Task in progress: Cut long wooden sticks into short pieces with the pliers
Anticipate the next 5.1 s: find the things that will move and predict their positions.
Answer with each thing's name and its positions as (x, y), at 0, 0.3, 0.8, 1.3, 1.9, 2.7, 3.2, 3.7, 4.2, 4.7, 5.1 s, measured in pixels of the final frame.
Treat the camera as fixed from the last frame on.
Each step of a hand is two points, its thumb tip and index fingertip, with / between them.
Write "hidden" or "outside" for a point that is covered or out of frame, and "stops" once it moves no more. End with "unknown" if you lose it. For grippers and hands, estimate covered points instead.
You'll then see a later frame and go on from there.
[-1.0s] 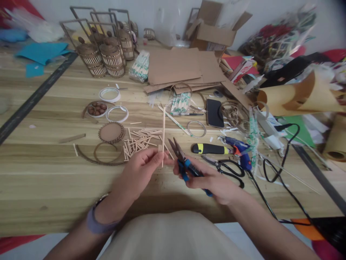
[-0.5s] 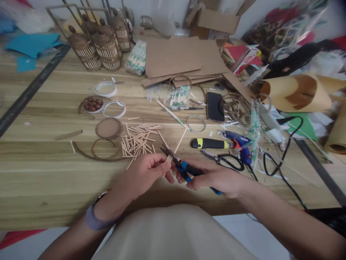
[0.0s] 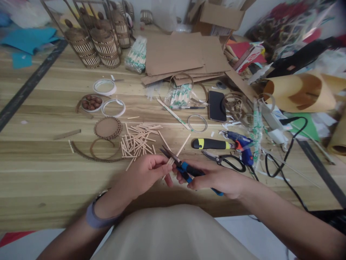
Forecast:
blue-handled pliers: (181, 165) (180, 165) (182, 166) (180, 165) (180, 166) (179, 147) (175, 145) (191, 139) (173, 151) (180, 146) (174, 148)
long wooden stick: (177, 155) (177, 155) (177, 155) (175, 154) (177, 155) (172, 152) (167, 151) (181, 152) (168, 162) (165, 145) (169, 147)
small bunch of short stick pieces: (170, 162) (170, 162) (170, 163) (168, 161) (169, 162) (165, 155) (164, 153) (162, 150) (167, 154) (162, 145) (166, 150)
left hand: (179, 165)/(177, 181) (178, 164)/(177, 179) (175, 165)/(173, 177) (173, 159)/(166, 183) (173, 161)/(164, 184) (160, 157)/(161, 164) (153, 157)/(158, 161) (166, 151)/(164, 164) (175, 155)/(171, 165) (172, 146)/(171, 154) (178, 150)/(174, 158)
right hand: (192, 188)/(177, 177) (191, 187)/(178, 178) (187, 185)/(179, 178) (187, 187)/(174, 175) (186, 186)/(179, 179) (178, 152)/(176, 147) (172, 149)/(176, 148) (180, 149)/(183, 149) (173, 157)/(166, 144) (166, 160)/(170, 133) (166, 159)/(168, 134)

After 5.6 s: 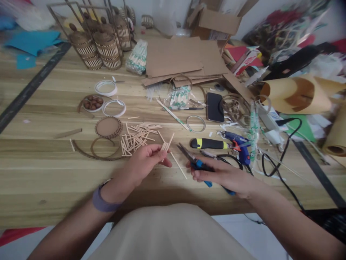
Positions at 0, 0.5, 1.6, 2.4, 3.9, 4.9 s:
blue-handled pliers: (195, 163) (185, 162) (184, 163) (185, 163) (187, 145) (184, 155)
long wooden stick: (168, 147) (177, 155) (178, 157) (177, 156) (172, 151) hidden
small bunch of short stick pieces: (164, 147) (172, 156) (173, 157) (172, 158) (166, 152) (162, 148)
left hand: (169, 151)/(170, 157) (176, 158)/(176, 171) (179, 159)/(173, 176) (176, 161)/(174, 172) (165, 155)/(162, 165) (168, 150)/(162, 158)
right hand: (191, 172)/(187, 168) (180, 173)/(176, 170) (179, 176)/(178, 174) (179, 175)/(180, 173) (185, 150)/(181, 145) (174, 159)/(177, 161)

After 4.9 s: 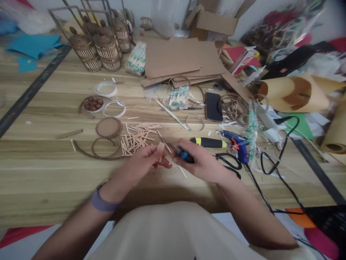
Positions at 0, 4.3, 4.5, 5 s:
blue-handled pliers: (183, 154) (189, 146) (188, 146) (188, 143)
long wooden stick: (171, 153) (184, 132) (184, 142) (182, 142)
right hand: (173, 158)/(176, 160) (188, 153)/(189, 154) (186, 152)/(189, 153) (179, 150)/(182, 153)

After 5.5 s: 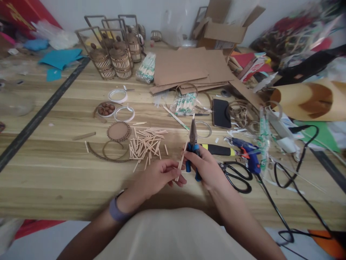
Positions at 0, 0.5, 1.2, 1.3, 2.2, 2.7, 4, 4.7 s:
blue-handled pliers: (193, 145) (183, 160) (196, 181) (196, 181) (189, 181) (188, 180) (187, 177) (186, 174)
long wooden stick: (185, 148) (168, 140) (177, 152) (181, 156) (187, 165) (188, 164) (186, 164) (184, 159)
left hand: (185, 170)/(182, 172) (177, 157)/(176, 164) (176, 171)/(178, 176) (179, 176)/(181, 182) (185, 185)/(187, 194) (184, 186)/(186, 198) (181, 174)/(180, 190) (177, 169)/(170, 187)
right hand: (182, 151)/(186, 154) (172, 170)/(176, 158) (194, 193)/(192, 193) (193, 194)/(192, 194) (190, 196)/(182, 190) (191, 200)/(188, 194) (188, 194)/(182, 187) (184, 188)/(182, 184)

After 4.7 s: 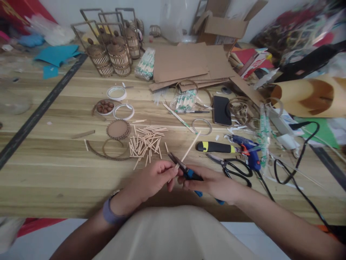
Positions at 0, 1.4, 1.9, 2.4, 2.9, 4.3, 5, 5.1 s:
blue-handled pliers: (187, 172) (181, 152) (188, 159) (183, 157) (183, 158) (193, 165) (186, 169) (186, 169)
long wooden stick: (184, 157) (191, 152) (189, 155) (187, 158) (173, 141) (173, 143) (183, 155) (183, 156)
left hand: (177, 167)/(171, 185) (163, 159)/(164, 167) (171, 168)/(167, 181) (181, 163)/(181, 172) (178, 151)/(177, 160) (172, 154)/(174, 165) (179, 166)/(179, 182) (179, 166)/(180, 182)
right hand: (185, 186)/(182, 182) (174, 154)/(179, 156) (184, 161)/(191, 163) (183, 165)/(176, 157) (173, 165)/(176, 144) (195, 182)/(188, 172) (194, 188)/(179, 174) (194, 189)/(179, 174)

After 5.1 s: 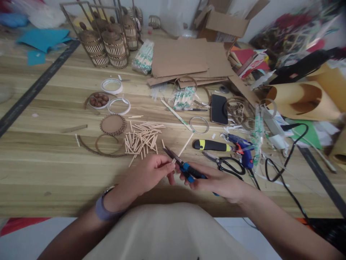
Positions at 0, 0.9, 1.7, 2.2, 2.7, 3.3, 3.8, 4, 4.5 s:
blue-handled pliers: (183, 166) (183, 166) (182, 168) (183, 168) (183, 168) (194, 155) (181, 151) (179, 150) (176, 149)
long wooden stick: (180, 153) (181, 154) (181, 154) (181, 155) (182, 156) (179, 146) (175, 153) (174, 152) (172, 151)
left hand: (176, 164)/(177, 179) (176, 165)/(173, 182) (173, 165)/(171, 182) (175, 164)/(169, 183) (175, 164)/(172, 179) (165, 156)/(163, 166) (161, 157)/(164, 161) stops
right hand: (191, 186)/(175, 171) (191, 190)/(176, 173) (188, 185)/(182, 179) (189, 190)/(177, 177) (188, 187)/(182, 181) (187, 159)/(184, 155) (178, 153)/(179, 154) (176, 152)/(178, 154) (174, 153)/(176, 154)

